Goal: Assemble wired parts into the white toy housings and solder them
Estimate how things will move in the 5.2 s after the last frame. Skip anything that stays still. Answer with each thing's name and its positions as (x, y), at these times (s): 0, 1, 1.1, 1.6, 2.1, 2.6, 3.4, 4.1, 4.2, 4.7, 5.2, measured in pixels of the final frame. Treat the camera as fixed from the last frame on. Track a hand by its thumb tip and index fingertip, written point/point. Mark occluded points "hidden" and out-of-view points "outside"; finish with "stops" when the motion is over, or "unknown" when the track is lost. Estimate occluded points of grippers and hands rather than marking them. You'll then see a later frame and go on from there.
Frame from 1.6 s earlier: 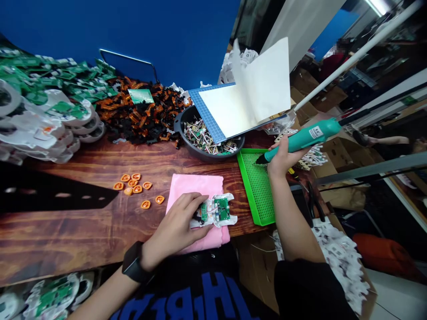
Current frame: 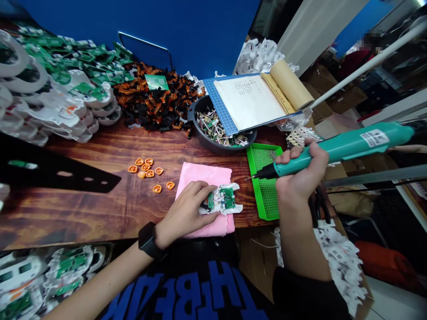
teal electric screwdriver: (337, 149) (301, 165) (304, 165) (315, 172) (309, 167) (296, 164) (356, 147) (314, 135) (313, 136) (329, 139) (307, 174)
white toy housing with two circuit boards: (220, 200) (220, 200) (220, 200) (222, 200) (221, 200) (220, 200) (212, 196) (214, 194) stops
left hand: (216, 211)/(218, 190) (218, 213)/(219, 190) (220, 212)/(220, 190) (221, 202)/(222, 201) (220, 213)/(218, 187) (219, 212)/(218, 190) (210, 207)/(210, 183) (206, 203)/(209, 181) (206, 203)/(209, 181) (209, 203)/(213, 183) (212, 204)/(214, 184)
right hand: (311, 144)/(305, 144) (276, 162)/(274, 159) (279, 161)/(277, 158) (287, 168)/(283, 163) (276, 165)/(278, 161) (262, 164)/(265, 160) (322, 137)/(320, 136) (296, 131)/(295, 132) (296, 130)/(296, 132) (320, 130)/(312, 139) (278, 170)/(275, 167)

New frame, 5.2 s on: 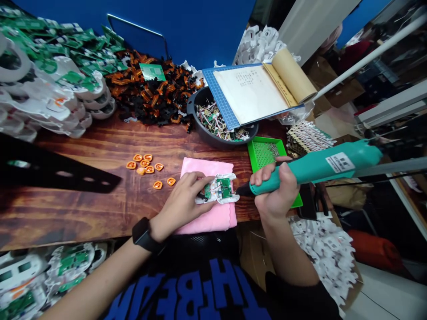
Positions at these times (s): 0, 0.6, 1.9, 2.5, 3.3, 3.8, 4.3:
teal electric screwdriver: (314, 168) (306, 185) (320, 135) (317, 132) (293, 157) (272, 157) (330, 147)
right hand: (283, 165)/(280, 162) (262, 178)/(265, 174) (304, 127)/(304, 128) (300, 126)/(309, 130) (251, 157)/(254, 150) (223, 164)/(230, 158) (296, 141)/(294, 133)

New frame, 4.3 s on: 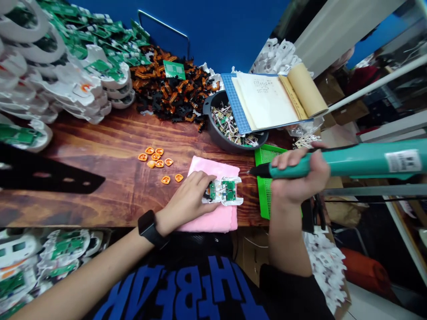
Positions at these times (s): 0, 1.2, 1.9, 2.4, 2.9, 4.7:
teal electric screwdriver: (344, 163) (355, 159) (303, 183) (298, 191) hidden (355, 204)
left hand: (218, 201)/(218, 181) (218, 200)/(217, 179) (217, 203)/(217, 181) (217, 202)/(218, 181) (218, 201)/(217, 180) (230, 209)/(233, 207)
right hand: (310, 153)/(309, 146) (332, 151)/(336, 150) (251, 182)/(260, 174) (242, 187)/(249, 181) unknown

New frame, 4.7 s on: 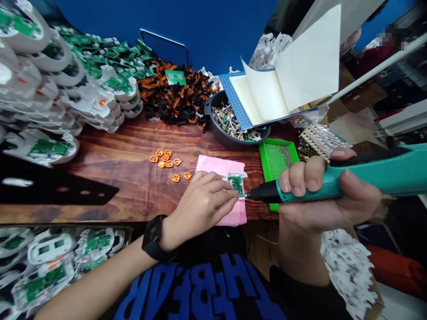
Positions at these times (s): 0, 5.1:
teal electric screwdriver: (350, 179) (373, 144)
left hand: (236, 200)/(239, 198) (175, 234)/(182, 227)
right hand: (341, 169)/(342, 161) (355, 136)/(347, 135)

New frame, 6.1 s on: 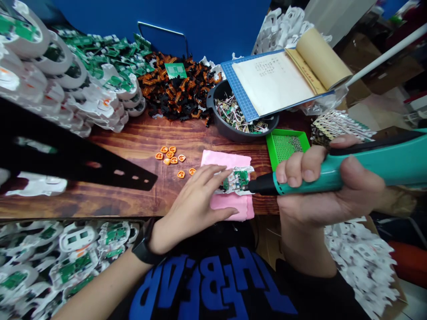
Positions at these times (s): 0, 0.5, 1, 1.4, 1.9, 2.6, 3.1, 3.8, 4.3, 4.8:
teal electric screwdriver: (350, 169) (306, 133) (281, 135) (404, 103) (365, 120) (363, 126) (385, 129) (313, 151) (309, 160) hidden
left hand: (235, 209)/(234, 175) (230, 195)/(224, 172) (231, 193)/(223, 172) (231, 194)/(225, 167) (230, 190)/(223, 169) (231, 191)/(223, 169) (230, 191)/(224, 168) (232, 194)/(226, 170) stops
right hand: (349, 152)/(342, 148) (253, 141)/(260, 134) (230, 148)/(238, 140) (355, 103)/(354, 98) (335, 118)/(339, 118) (342, 116)/(351, 125) (345, 126)/(365, 124) (263, 157)/(272, 148) (257, 166)/(266, 156) unknown

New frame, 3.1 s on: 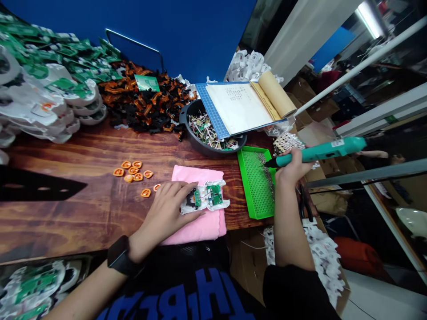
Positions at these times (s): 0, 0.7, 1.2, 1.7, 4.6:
teal electric screwdriver: (319, 153) (270, 173) (268, 181) hidden (288, 183)
right hand: (295, 149)/(307, 148) (231, 178)/(239, 169) (225, 186)/(233, 176) unknown

